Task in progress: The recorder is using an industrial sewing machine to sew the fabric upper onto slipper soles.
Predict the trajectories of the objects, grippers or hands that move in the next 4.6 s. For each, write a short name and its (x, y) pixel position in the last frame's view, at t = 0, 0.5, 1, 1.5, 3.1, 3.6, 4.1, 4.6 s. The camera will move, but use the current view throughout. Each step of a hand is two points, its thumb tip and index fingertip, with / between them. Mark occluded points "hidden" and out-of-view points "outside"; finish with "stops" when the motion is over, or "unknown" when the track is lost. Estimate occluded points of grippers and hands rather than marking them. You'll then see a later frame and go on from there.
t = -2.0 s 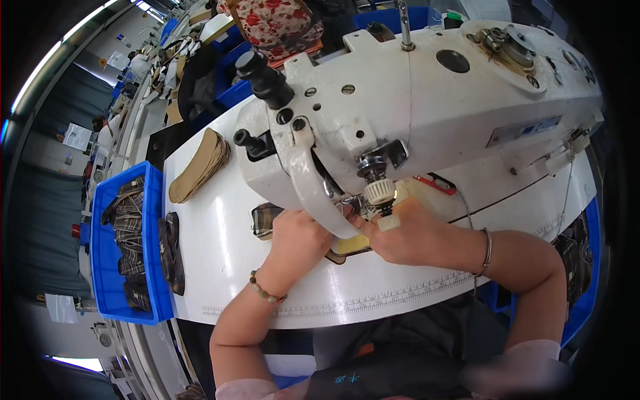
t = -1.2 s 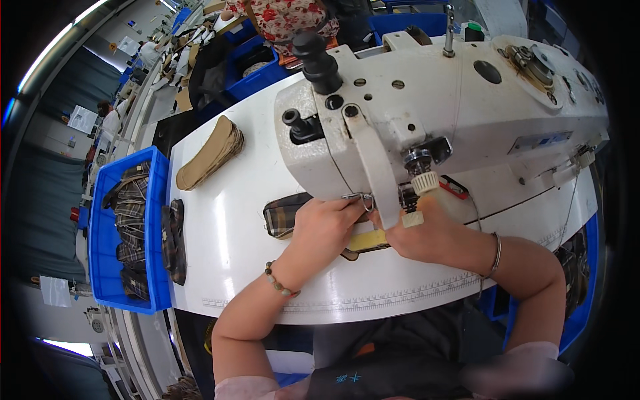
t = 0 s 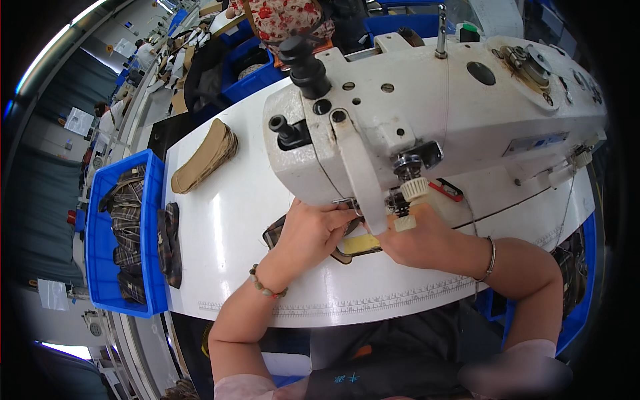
plaid slipper upper with tan sole: (276, 232) (276, 234) (275, 244) (318, 275) (344, 273) (355, 264) (353, 262) (359, 271)
left hand: (339, 224)/(356, 211) (346, 226)/(365, 213) (346, 226)/(361, 214) (346, 223)/(345, 220) (350, 231)/(359, 215) (341, 225)/(346, 215) (346, 227)/(352, 213) (346, 239)/(363, 219)
right hand: (385, 235)/(368, 220) (388, 238)/(372, 222) (387, 238)/(384, 230) (388, 227)/(393, 223) (389, 232)/(392, 231) (374, 261)/(382, 241) (386, 283)/(384, 261) (385, 267)/(380, 254)

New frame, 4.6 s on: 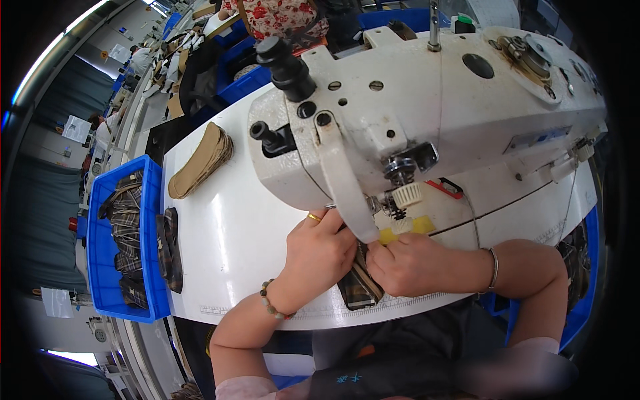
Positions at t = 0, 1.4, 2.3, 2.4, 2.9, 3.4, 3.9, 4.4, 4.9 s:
plaid slipper upper with tan sole: (358, 272) (363, 271) (334, 229) (347, 214) (349, 218) (352, 218) (339, 214) hidden hidden
left hand: (344, 240)/(361, 218) (357, 255)/(371, 236) (358, 266)/(359, 249) (357, 263)/(358, 242) (353, 263)/(357, 239) (360, 259)/(371, 247) (361, 248)/(369, 238) (353, 230)/(356, 220) (339, 234)/(362, 218)
right hand: (384, 267)/(379, 254) (386, 273)/(382, 261) (388, 248)/(391, 245) (387, 248)/(390, 245) (380, 268)/(379, 255) (389, 280)/(380, 265) (387, 271)/(379, 256) (385, 250)/(373, 234) (384, 257)/(377, 243)

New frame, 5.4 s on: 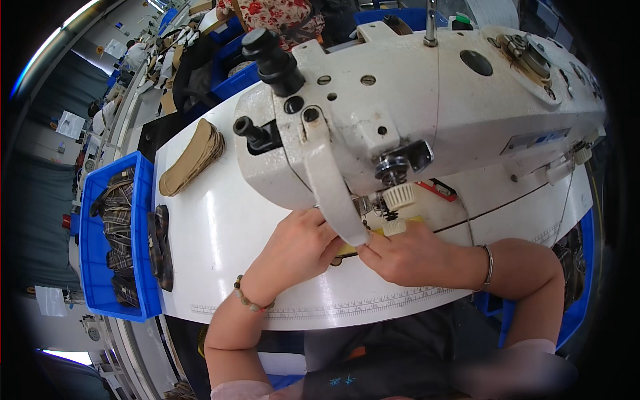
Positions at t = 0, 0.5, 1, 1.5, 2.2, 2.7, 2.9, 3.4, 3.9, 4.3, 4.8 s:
plaid slipper upper with tan sole: hidden hidden hidden hidden hidden (353, 242) (351, 235) (345, 217) (271, 178) (270, 174) (274, 178)
left hand: (335, 238)/(350, 223) (343, 231)/(350, 220) (345, 226)/(349, 220) (344, 235)/(355, 221) (346, 233)/(357, 218) (344, 221)/(344, 218) (345, 219)/(345, 217) (328, 230)/(336, 210) (328, 225)/(338, 206) (328, 221)/(341, 199) (335, 220)/(345, 206)
right hand: (375, 257)/(369, 246) (375, 254)/(374, 247) (376, 255)/(372, 244) (374, 255)/(372, 248) (374, 253)/(373, 246) (377, 241)/(366, 228) (378, 240)/(367, 229) (376, 233)/(377, 224) (370, 226)/(375, 221) (374, 224)/(359, 211) (374, 226)/(366, 221)

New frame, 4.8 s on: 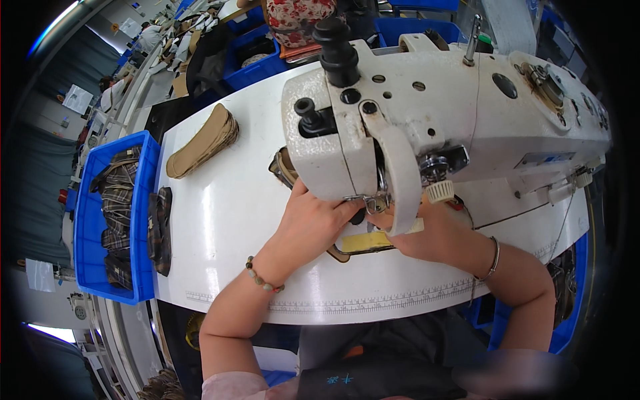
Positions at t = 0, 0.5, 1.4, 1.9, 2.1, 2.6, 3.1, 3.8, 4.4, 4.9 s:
plaid slipper upper with tan sole: (288, 170) (285, 170) (289, 186) (288, 192) (283, 197) (286, 183) (278, 183) (267, 198) stops
left hand: (345, 217)/(356, 205) (347, 222)/(356, 210) (348, 220)/(355, 205) (345, 220)/(349, 214) (341, 217)/(347, 207) (345, 226)/(353, 213) (342, 226)/(351, 215) (324, 222)/(331, 209) (344, 224)/(351, 212) (344, 202)/(340, 199)
right hand: (382, 227)/(375, 221) (384, 229)/(374, 219) (391, 227)/(399, 224) (376, 218)/(384, 214) (377, 215)/(381, 213) (383, 223)/(380, 214) (393, 229)/(387, 224) (392, 228)/(388, 215) (388, 227)/(379, 213) (386, 224)/(391, 223)

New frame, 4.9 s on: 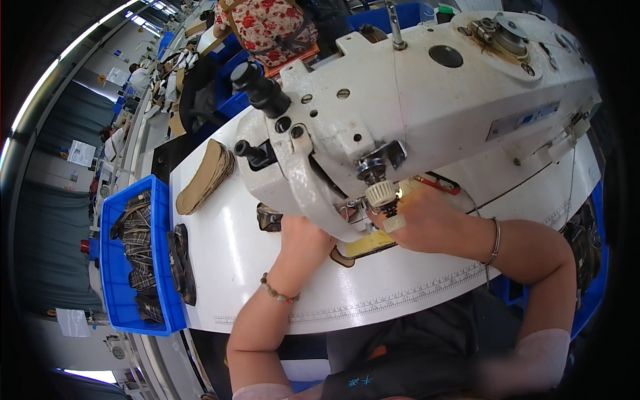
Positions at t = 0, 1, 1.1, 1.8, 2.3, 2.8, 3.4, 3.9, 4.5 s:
plaid slipper upper with tan sole: (272, 218) (371, 287) (429, 279) hidden hidden hidden hidden hidden hidden
tan slipper sole: (202, 176) (202, 176) (202, 176) (202, 176) (216, 168) (317, 242) (343, 244) (342, 245) (338, 243)
plaid slipper upper: (183, 264) (183, 264) (183, 264) (183, 264) (183, 264) (183, 264) (184, 245) (181, 246) (187, 254)
left hand: (343, 209)/(339, 208) (386, 324)/(387, 326) (356, 326)/(355, 327) (246, 235)/(243, 226) (220, 172)/(216, 171) (318, 249)/(309, 245) (195, 248)/(177, 253) (178, 251)/(172, 248) (173, 265)/(174, 264)
right hand: (388, 223)/(393, 221) (414, 295)/(408, 290) (493, 282)/(481, 270) (568, 244)/(571, 238) (479, 248)/(478, 245) (392, 287)/(381, 264) (397, 274)/(387, 249) (394, 274)/(386, 252) (388, 276)/(377, 251)

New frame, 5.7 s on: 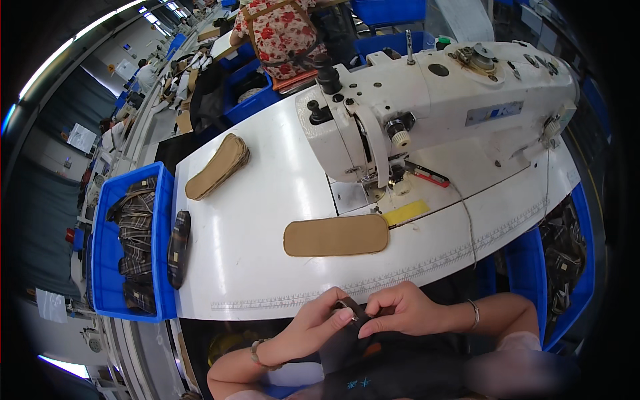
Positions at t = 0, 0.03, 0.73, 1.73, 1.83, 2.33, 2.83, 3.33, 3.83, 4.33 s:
tan slipper sole: (336, 236) (336, 236) (288, 224) (288, 216) (287, 216) (287, 216) (288, 214) (291, 215) (292, 211) (285, 215)
plaid slipper upper: (348, 322) (348, 322) (332, 252) (330, 240) (330, 239) (329, 242) (330, 241) (330, 238) (329, 230) (336, 227)
left hand: (345, 306)/(347, 308) (348, 307)/(349, 309) (362, 219)/(360, 216) (357, 204)/(357, 198) (356, 204)/(356, 201) (357, 206)/(360, 202) (359, 208)/(358, 199) (355, 197)/(351, 188) (355, 191)/(351, 178) (344, 199)/(341, 182)
right hand: (362, 331)/(366, 328) (361, 330)/(366, 326) (381, 240)/(377, 232) (378, 232)/(374, 225) (379, 234)/(375, 226) (386, 239)/(378, 228) (387, 243)/(377, 230) (388, 232)/(379, 217) (387, 222)/(394, 220) (386, 222)/(391, 220)

